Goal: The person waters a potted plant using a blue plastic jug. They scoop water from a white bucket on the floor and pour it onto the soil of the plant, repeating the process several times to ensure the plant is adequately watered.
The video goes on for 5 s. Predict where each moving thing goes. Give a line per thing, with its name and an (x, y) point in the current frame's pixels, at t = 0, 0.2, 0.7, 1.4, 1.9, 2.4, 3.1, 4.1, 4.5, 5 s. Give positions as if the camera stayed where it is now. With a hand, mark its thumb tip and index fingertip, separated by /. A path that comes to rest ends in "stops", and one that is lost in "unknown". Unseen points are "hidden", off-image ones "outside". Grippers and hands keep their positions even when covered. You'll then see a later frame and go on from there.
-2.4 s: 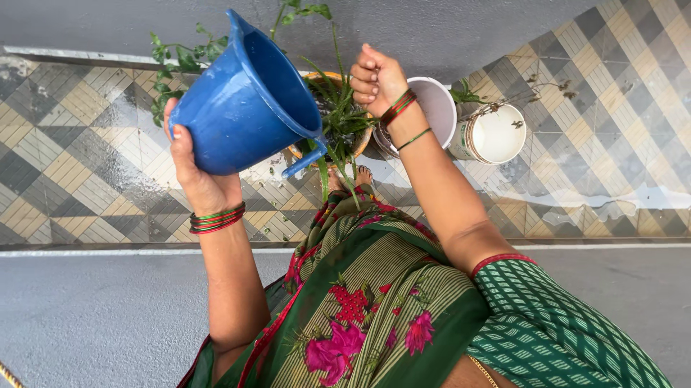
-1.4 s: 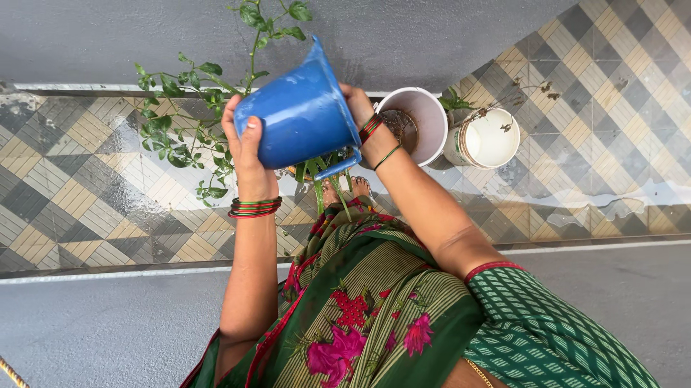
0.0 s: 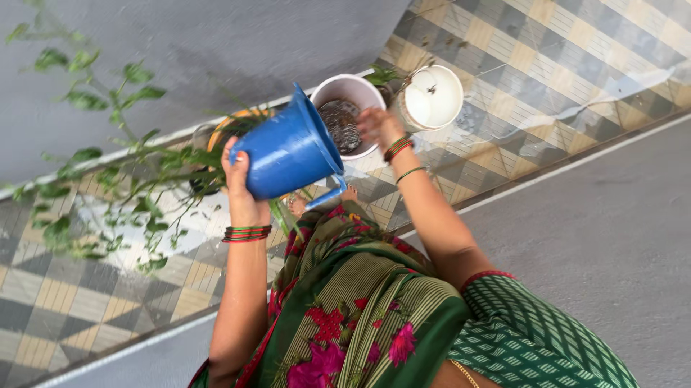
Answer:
blue plastic jug: (289, 151) (342, 134) (409, 78) (364, 110) (365, 108) (367, 110) (394, 106) (282, 150) (239, 122) (242, 136)
left hand: (239, 155)/(233, 138) (311, 129)/(292, 112) (383, 77)/(349, 59) (322, 131)/(315, 124) (325, 125)/(316, 120) (336, 127)/(318, 125) (395, 118)/(349, 102) (270, 182)/(272, 183) (271, 191)/(264, 189) (261, 193)/(254, 191)
right hand: (376, 110)/(366, 118) (369, 109)/(363, 117) (405, 65)/(409, 73) outside outside (416, 53)/(414, 51) (380, 97)/(378, 98) (291, 141)/(285, 131) (256, 134)/(253, 138) (246, 148)/(245, 150)

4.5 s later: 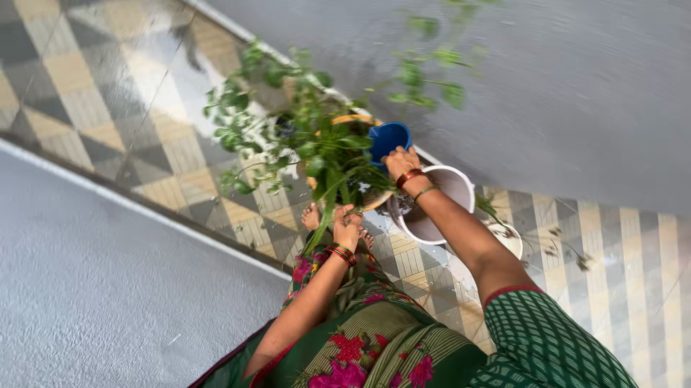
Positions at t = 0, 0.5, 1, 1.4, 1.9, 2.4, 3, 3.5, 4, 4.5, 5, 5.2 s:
blue plastic jug: (390, 143) (362, 140) (365, 141) (373, 146) (367, 143) (361, 146) (363, 142) (384, 143) (429, 176) (376, 230) (270, 240) (251, 236)
left hand: (358, 214)/(351, 205) (340, 200)/(336, 192) (345, 183)/(341, 180) (343, 136)/(340, 131) (343, 133)/(340, 125) (338, 150)/(337, 140) (338, 150)/(338, 138) (349, 154)/(351, 138) (314, 219)/(320, 209) (268, 230)/(266, 218) (262, 250)/(253, 232) (242, 256)/(226, 243)
right hand: (391, 164)/(384, 163) (355, 151)/(351, 151) (346, 153)/(342, 153) (348, 152)/(345, 152) (340, 149)/(339, 148) (351, 145)/(350, 144) (346, 150)/(346, 147) (384, 166)/(383, 161) (429, 199)/(432, 195) (382, 255)/(385, 246) (295, 264)/(284, 261) (276, 242)/(250, 239)

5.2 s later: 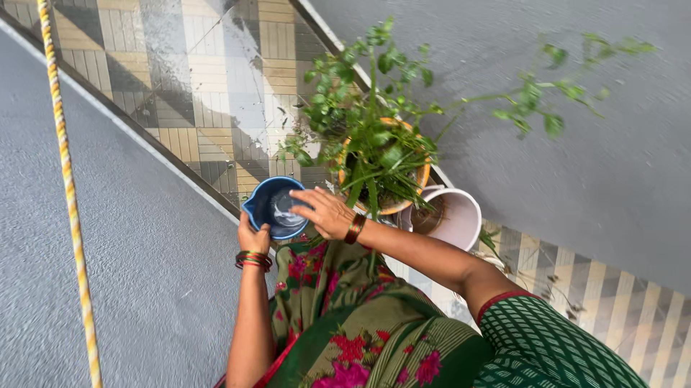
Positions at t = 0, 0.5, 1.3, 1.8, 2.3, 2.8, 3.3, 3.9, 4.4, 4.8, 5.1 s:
blue plastic jug: (279, 208) (252, 217) (277, 213) (279, 212) (266, 207) (276, 212) (352, 186) (359, 197) (382, 196) (417, 162) (412, 156)
small black pot: (325, 114) (325, 114) (316, 101) (333, 85) (329, 79) hidden hidden hidden hidden hidden hidden
left hand: (266, 225)/(252, 208) (257, 235)/(235, 227) (280, 227)/(261, 220) (282, 226)/(265, 221) (269, 226)/(251, 218) (259, 234)/(249, 217) (258, 202)/(271, 181) (293, 251)/(301, 178) (337, 221)/(318, 166) (382, 180)/(336, 125) (374, 173)/(321, 116)
right hand: (316, 220)/(296, 210) (286, 169)/(285, 147) (322, 104)/(322, 99) (333, 96)/(332, 91) (284, 164)/(285, 163) (301, 200)/(300, 180) (389, 176)/(382, 164) (402, 193)/(391, 180) (417, 120)/(402, 132) (408, 80)/(386, 81) (396, 75)/(378, 73)

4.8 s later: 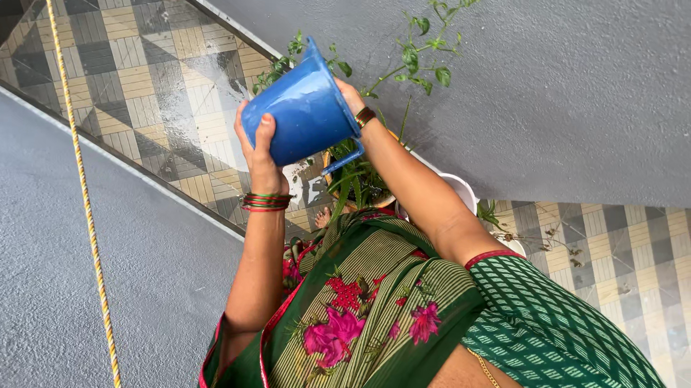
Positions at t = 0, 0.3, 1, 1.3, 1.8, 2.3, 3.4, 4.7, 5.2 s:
blue plastic jug: (302, 111) (293, 106) (242, 130) (248, 130) (274, 126) (266, 117) (252, 123) (271, 121) (247, 121)
left hand: (265, 119)/(245, 101) (254, 113)/(230, 96) (181, 154)/(217, 134) (190, 154)/(222, 136) (233, 137)/(217, 122) (212, 141)/(231, 122) (195, 151)/(226, 131) (226, 137)/(224, 118) (195, 145)/(220, 126)
right hand: (331, 76)/(316, 81) (320, 75)/(307, 77) (293, 76)/(314, 97) (309, 83)/(304, 98) (328, 87)/(319, 101) (304, 75)/(309, 90) (324, 93)/(323, 99) (320, 99)/(313, 102) (335, 70)/(328, 84)

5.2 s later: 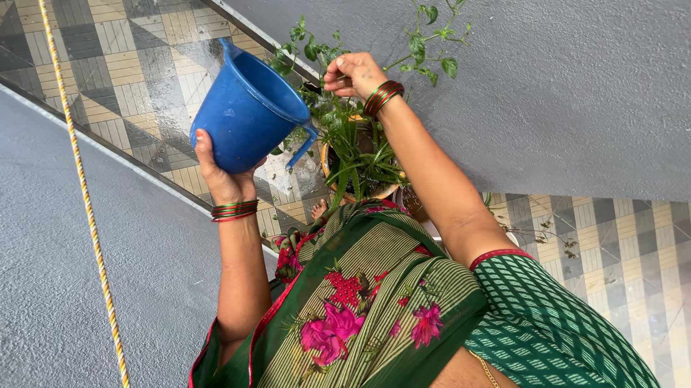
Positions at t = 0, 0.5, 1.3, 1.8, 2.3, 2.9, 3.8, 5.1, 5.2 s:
blue plastic jug: (250, 111) (263, 107) (285, 102) (263, 106) (270, 108) (291, 121) (344, 176) (435, 172) (432, 173)
left hand: (197, 136)/(221, 116) (210, 126)/(226, 110) (239, 117)/(230, 98) (210, 128)/(228, 111) (220, 128)/(228, 110) (262, 135)/(229, 107) (300, 189)/(309, 167) (414, 177)/(385, 156) (406, 181)/(388, 162)
right hand: (339, 59)/(331, 73) (346, 75)/(341, 78) (329, 107)/(322, 110) (345, 86)/(338, 86) (360, 97)/(355, 93) (331, 133)/(320, 129) (436, 178)/(430, 174) (448, 158)/(442, 151) (460, 150)/(453, 145)

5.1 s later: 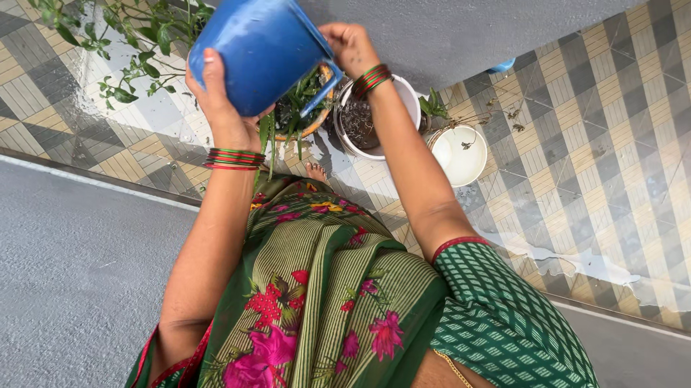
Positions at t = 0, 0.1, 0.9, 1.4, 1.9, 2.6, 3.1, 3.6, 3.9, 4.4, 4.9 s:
blue plastic jug: (261, 52) (250, 51) (323, 66) (424, 62) (362, 88) (362, 101) (362, 107) (408, 113) (403, 117) (409, 136) (448, 185)
left hand: (208, 59)/(197, 50) (187, 64)/(199, 55) (298, 72)/(253, 42) (419, 74)/(373, 10) (344, 88)/(307, 70) (342, 102)/(309, 89) (325, 103)/(311, 98) (317, 130)/(298, 116) (316, 133)/(301, 116) (320, 138)/(310, 122) (321, 146)/(313, 133)
right hand: (325, 44)/(314, 37) (329, 27)/(319, 23) (396, 84)/(386, 72) (414, 91)/(405, 85) (517, 96)/(505, 86) (465, 114)/(464, 103) (394, 124)/(391, 118) (413, 123)/(416, 121) (420, 121)/(424, 117) (415, 142)/(419, 137) (450, 179)/(458, 176)

